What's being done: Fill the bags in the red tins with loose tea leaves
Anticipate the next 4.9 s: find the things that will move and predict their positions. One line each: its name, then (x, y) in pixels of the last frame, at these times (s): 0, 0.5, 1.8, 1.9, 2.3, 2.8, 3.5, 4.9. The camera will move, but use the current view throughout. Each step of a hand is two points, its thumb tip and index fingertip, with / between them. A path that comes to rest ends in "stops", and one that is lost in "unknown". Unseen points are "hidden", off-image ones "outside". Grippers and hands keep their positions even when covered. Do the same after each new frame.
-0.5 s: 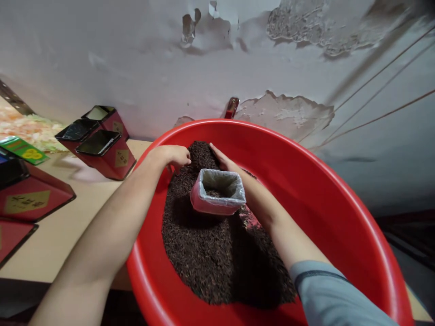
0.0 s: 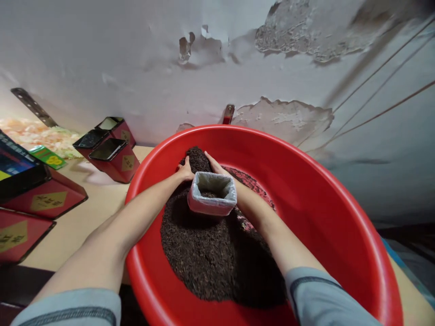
left hand: (204, 181)/(188, 157) (209, 166)/(201, 141) (197, 155)/(197, 149) (197, 156)/(194, 155) unknown

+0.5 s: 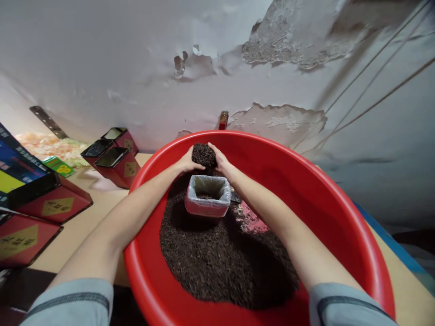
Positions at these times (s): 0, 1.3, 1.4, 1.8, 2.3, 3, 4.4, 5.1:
left hand: (206, 170)/(199, 146) (193, 159)/(194, 154) (193, 160)/(191, 160) unknown

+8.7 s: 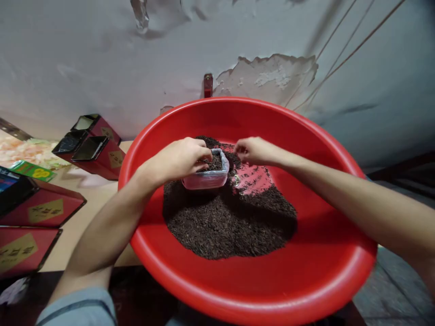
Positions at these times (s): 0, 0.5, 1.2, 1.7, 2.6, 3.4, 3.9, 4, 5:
red tea tin: (206, 177) (206, 177) (206, 177) (206, 177) (206, 177) (206, 177) (206, 177) (206, 177) (254, 170)
clear plastic bag: (207, 174) (207, 174) (207, 174) (207, 174) (207, 174) (207, 174) (207, 174) (207, 174) (262, 158)
left hand: (211, 163)/(209, 164) (196, 166)/(201, 166) (187, 141)/(194, 142) (185, 147)/(192, 149) (204, 168)/(213, 169) (188, 143)/(201, 143) (181, 141)/(191, 142) (194, 153)/(199, 143) (263, 170)/(258, 136)
right hand: (237, 161)/(231, 160) (230, 227)/(220, 204) (232, 207)/(225, 201) (204, 144)/(203, 138) (239, 186)/(230, 178) (235, 202)/(225, 202) (205, 149)/(192, 155) (212, 151)/(200, 158) unknown

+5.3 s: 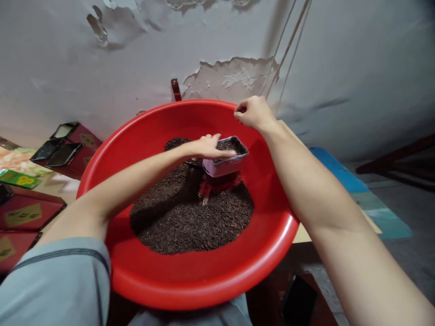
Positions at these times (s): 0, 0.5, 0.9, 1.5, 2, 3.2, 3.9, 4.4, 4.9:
red tea tin: (224, 168) (222, 169) (222, 169) (222, 169) (222, 169) (222, 169) (222, 169) (221, 172) (231, 174)
clear plastic bag: (226, 158) (225, 157) (225, 157) (225, 157) (225, 157) (219, 150) (230, 151) (213, 148) (215, 161)
left hand: (226, 155)/(216, 137) (175, 169)/(173, 167) (222, 137)/(218, 130) (186, 160)/(185, 160) (206, 163)/(206, 166) (189, 125)/(197, 127) (219, 158)/(228, 155) (205, 165)/(199, 143) (213, 186)/(214, 150)
right hand: (236, 114)/(234, 114) (230, 133)/(233, 131) (232, 134)/(238, 135) (234, 145)/(237, 142) (239, 155)/(236, 151) (257, 139)/(254, 135) unknown

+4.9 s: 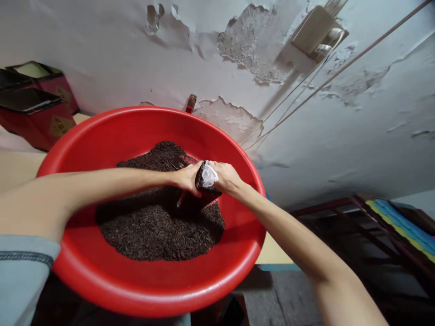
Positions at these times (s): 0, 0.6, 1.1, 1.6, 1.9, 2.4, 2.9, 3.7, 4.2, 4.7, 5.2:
red tea tin: (205, 192) (210, 191) (204, 193) (194, 191) (193, 188) (195, 192) (195, 197) (199, 195) (255, 173) (318, 243) (293, 240)
clear plastic bag: (208, 176) (208, 166) (207, 177) (206, 176) (206, 176) hidden hidden hidden hidden hidden hidden
black tin lid: (181, 165) (181, 165) (184, 165) (187, 164) (181, 155) (214, 178) (215, 183) (214, 182) (268, 163) (347, 236) (315, 236)
left hand: (201, 198)/(210, 166) (203, 194)/(208, 167) (190, 188)/(206, 167) (179, 180)/(190, 172) (195, 150)/(190, 149) (214, 190)/(228, 170) (216, 200)/(227, 176) (206, 195)/(226, 173) (269, 200)/(312, 154) (213, 184)/(212, 172) (182, 201)/(197, 200)
right hand: (206, 175)/(207, 171) (210, 171)/(210, 165) (224, 193)/(210, 189) (221, 183)/(215, 189) (221, 183)/(216, 184) (217, 190)/(214, 184) (229, 173)/(225, 170) (219, 185)/(221, 171) (249, 194)/(293, 151) (308, 249)/(364, 255) (315, 244)/(367, 254)

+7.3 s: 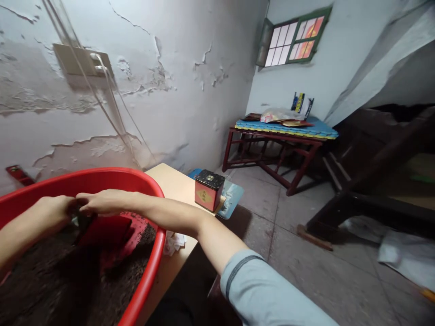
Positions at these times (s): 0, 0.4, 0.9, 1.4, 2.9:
red tea tin: (105, 229) (123, 206) (125, 202) (125, 211) (80, 227)
black tin lid: (80, 212) (115, 196) (119, 186) (24, 217) hidden
clear plastic bag: hidden hidden hidden (118, 203) (40, 200)
right hand: (96, 209)/(88, 213) (118, 204)/(122, 202) (116, 177)/(119, 180) (111, 192)/(109, 194) (71, 157)/(94, 170)

